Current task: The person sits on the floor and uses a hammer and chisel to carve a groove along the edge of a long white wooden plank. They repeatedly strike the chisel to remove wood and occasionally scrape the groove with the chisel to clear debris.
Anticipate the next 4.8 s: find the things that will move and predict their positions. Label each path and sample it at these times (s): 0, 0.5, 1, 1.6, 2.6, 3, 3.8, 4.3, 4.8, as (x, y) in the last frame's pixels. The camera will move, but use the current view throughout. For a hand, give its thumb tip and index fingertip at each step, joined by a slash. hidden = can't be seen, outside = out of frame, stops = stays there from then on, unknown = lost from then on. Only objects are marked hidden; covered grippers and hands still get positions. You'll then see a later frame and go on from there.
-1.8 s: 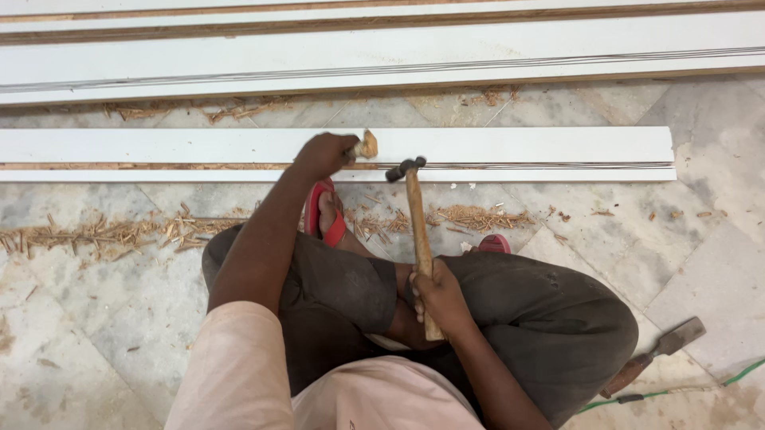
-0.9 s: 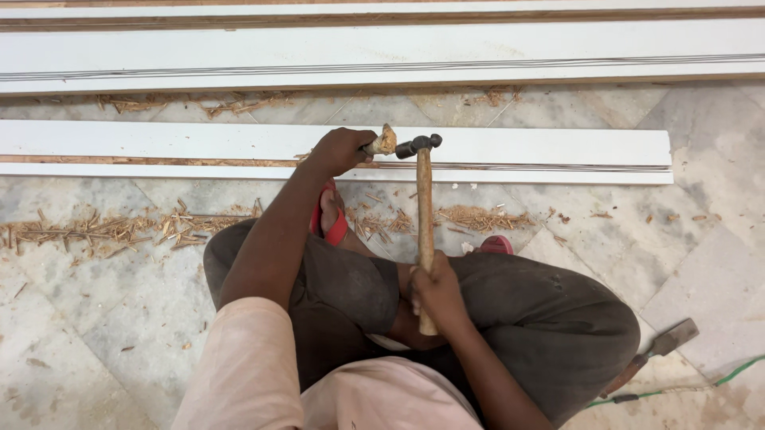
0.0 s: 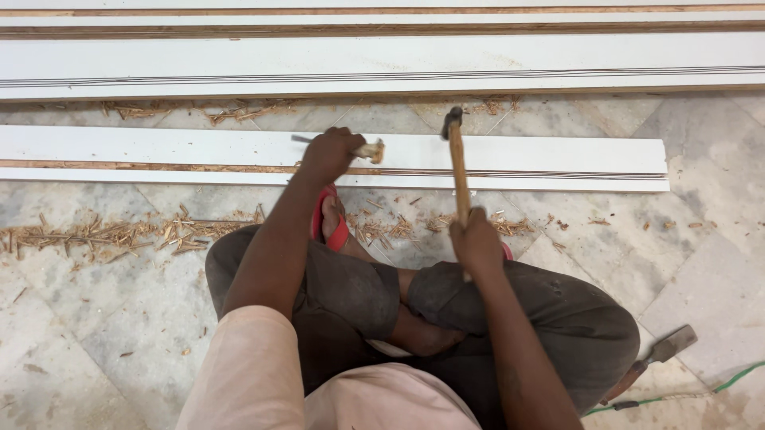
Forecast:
wooden-handled ball-peen hammer: (461, 189) (446, 160) stops
narrow chisel with green band: (338, 146) (379, 149) (392, 161) (406, 167) (391, 172) (399, 177) (381, 175) (380, 183) (390, 180)
left hand: (358, 152)/(363, 144) (395, 166)/(394, 164) (401, 189)/(403, 164) (386, 218)/(388, 191) (375, 227)/(374, 218) (378, 228)/(376, 222) (370, 229)/(369, 225) (382, 228)/(381, 215) (379, 228)/(379, 206)
right hand: (454, 221)/(470, 219) (418, 174)/(431, 177) (416, 174)/(406, 154) (428, 174)/(413, 163) (410, 176)/(393, 172) (419, 186)/(403, 176) (398, 181)/(381, 176) (398, 189)/(380, 183) (405, 184)/(391, 179)

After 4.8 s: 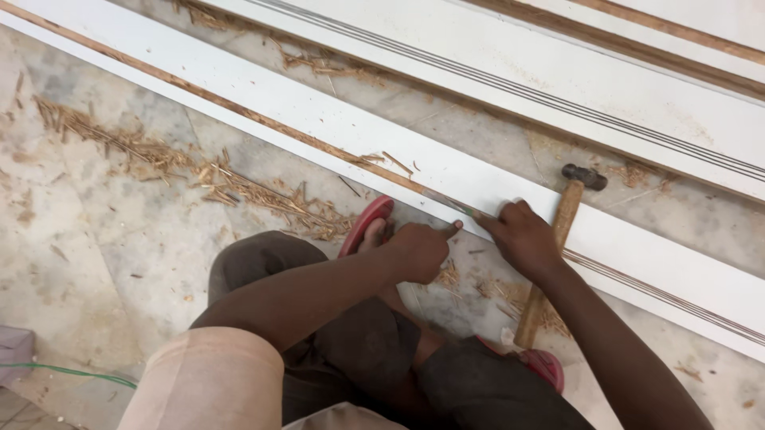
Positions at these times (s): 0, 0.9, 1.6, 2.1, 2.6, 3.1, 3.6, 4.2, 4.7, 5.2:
narrow chisel with green band: (473, 213) (464, 206) (463, 203) (482, 217) (459, 205) (472, 212) (454, 204) (468, 208) (457, 204) (461, 206)
left hand: (435, 268)/(447, 235) (435, 268)/(436, 258) (440, 268)/(435, 258) (441, 273)/(432, 262) (443, 275)/(433, 266) (442, 278)/(434, 267) (445, 278)/(434, 265) (448, 278)/(438, 264) (450, 281)/(440, 268) (444, 275)/(434, 267)
right hand: (488, 226)/(474, 212) (482, 220)/(463, 204) (483, 222)/(468, 202) (497, 228)/(496, 215) (474, 219)/(471, 206) (476, 217)/(478, 205) (468, 214)/(472, 204) (475, 214)/(478, 206) (468, 213)/(469, 203) (471, 215)/(475, 206)

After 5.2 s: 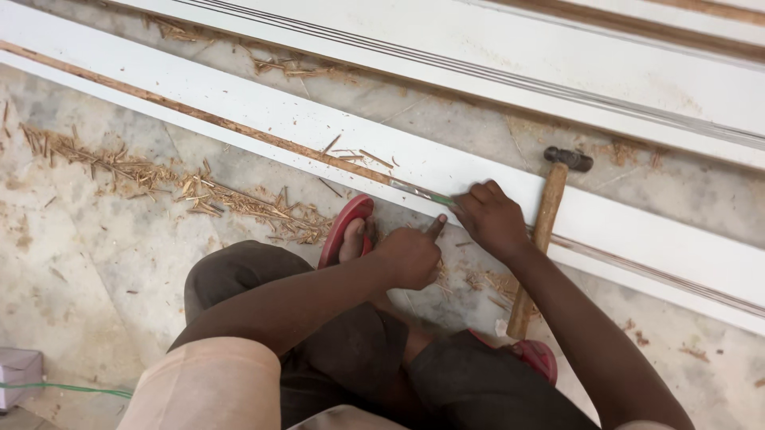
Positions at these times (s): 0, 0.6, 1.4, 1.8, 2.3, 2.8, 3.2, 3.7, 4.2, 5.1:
narrow chisel with green band: (443, 201) (432, 198) (432, 202) (433, 200) (433, 196) (438, 198) (405, 190) (424, 201) (426, 201) (399, 191)
left hand: (431, 272)/(422, 263) (433, 276)/(422, 266) (429, 274)/(419, 267) (431, 278)/(421, 270) (435, 273)/(422, 265) (279, 164)/(300, 91) (266, 167)/(283, 90) (264, 172)/(279, 94) stops
right hand: (454, 209)/(458, 200) (447, 211)/(449, 204) (447, 215)/(448, 207) (447, 212)/(447, 202) (450, 208)/(452, 201) (449, 211)/(448, 201) (429, 209)/(421, 195) (437, 212)/(432, 201) (445, 214)/(442, 204) (431, 217)/(418, 200)

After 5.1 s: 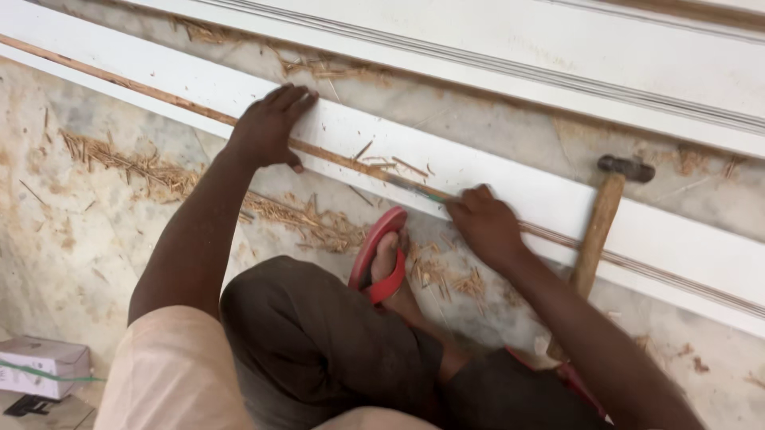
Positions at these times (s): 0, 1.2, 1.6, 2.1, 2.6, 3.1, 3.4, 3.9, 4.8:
narrow chisel with green band: (439, 198) (470, 213) (474, 212) (466, 208) (438, 203) (476, 213) (478, 212) (480, 214) (465, 203)
left hand: (301, 179)/(316, 102) (304, 175)/(323, 98) (304, 174)/(321, 97) (305, 175)/(323, 98) (314, 177)/(331, 101) (306, 177)/(324, 99) stops
right hand: (472, 226)/(459, 208) (486, 227)/(484, 216) (490, 224)/(486, 213) (485, 224)/(480, 213) (468, 221)/(458, 207) (486, 229)/(484, 219) (492, 230)/(491, 219) (496, 227)/(498, 221) (482, 222)/(477, 215)

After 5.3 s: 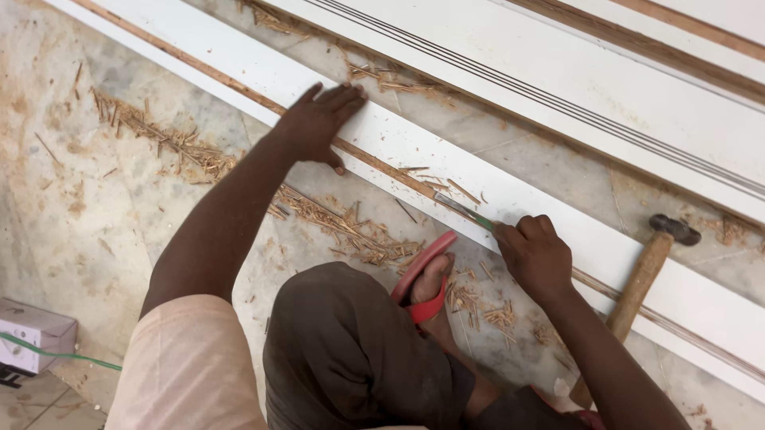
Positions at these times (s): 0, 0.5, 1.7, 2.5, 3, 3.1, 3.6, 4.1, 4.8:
narrow chisel with green band: (484, 222) (462, 209) (389, 161) (467, 202) (467, 202) (443, 189) (515, 233) (478, 209) (494, 221)
left hand: (335, 177)/(359, 97) (290, 150)/(315, 73) (295, 147)/(316, 72) (305, 151)/(312, 69) (305, 148)/(304, 67) (304, 151)/(304, 70) (302, 145)/(298, 67) (300, 146)/(298, 68) (295, 148)/(292, 70)
right hand: (500, 240)/(497, 230) (474, 219)/(470, 208) (418, 177)/(399, 164) (489, 220)/(470, 201) (491, 222)/(471, 203) (470, 206)/(447, 187) (540, 254)/(519, 232) (507, 234)/(485, 211) (520, 246)/(498, 221)

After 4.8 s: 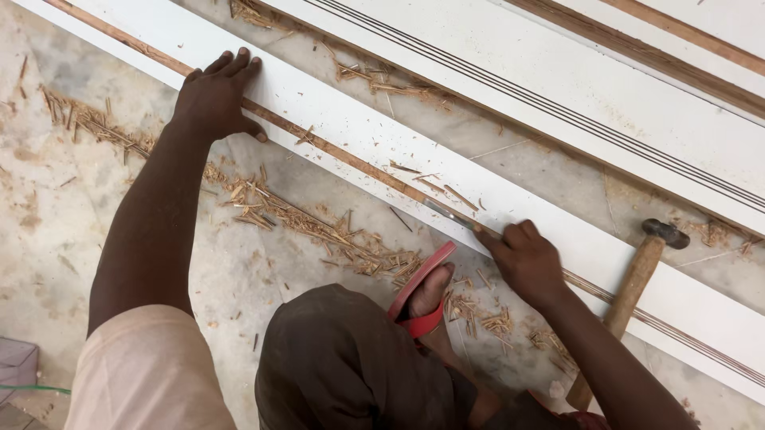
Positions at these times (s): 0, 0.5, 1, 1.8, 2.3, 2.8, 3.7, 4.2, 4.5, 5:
narrow chisel with green band: (472, 226) (480, 234) (446, 213) (458, 219) (452, 215) (461, 220) (458, 211) (459, 216) (459, 215) (440, 199)
right hand: (497, 250)/(477, 227) (501, 255)/(492, 236) (466, 234)/(454, 217) (486, 248)/(467, 221) (475, 239)/(460, 219) (479, 236)/(473, 221) (489, 236)/(470, 216) (487, 240)/(472, 220) (487, 241)/(471, 219) (474, 229)/(453, 206)

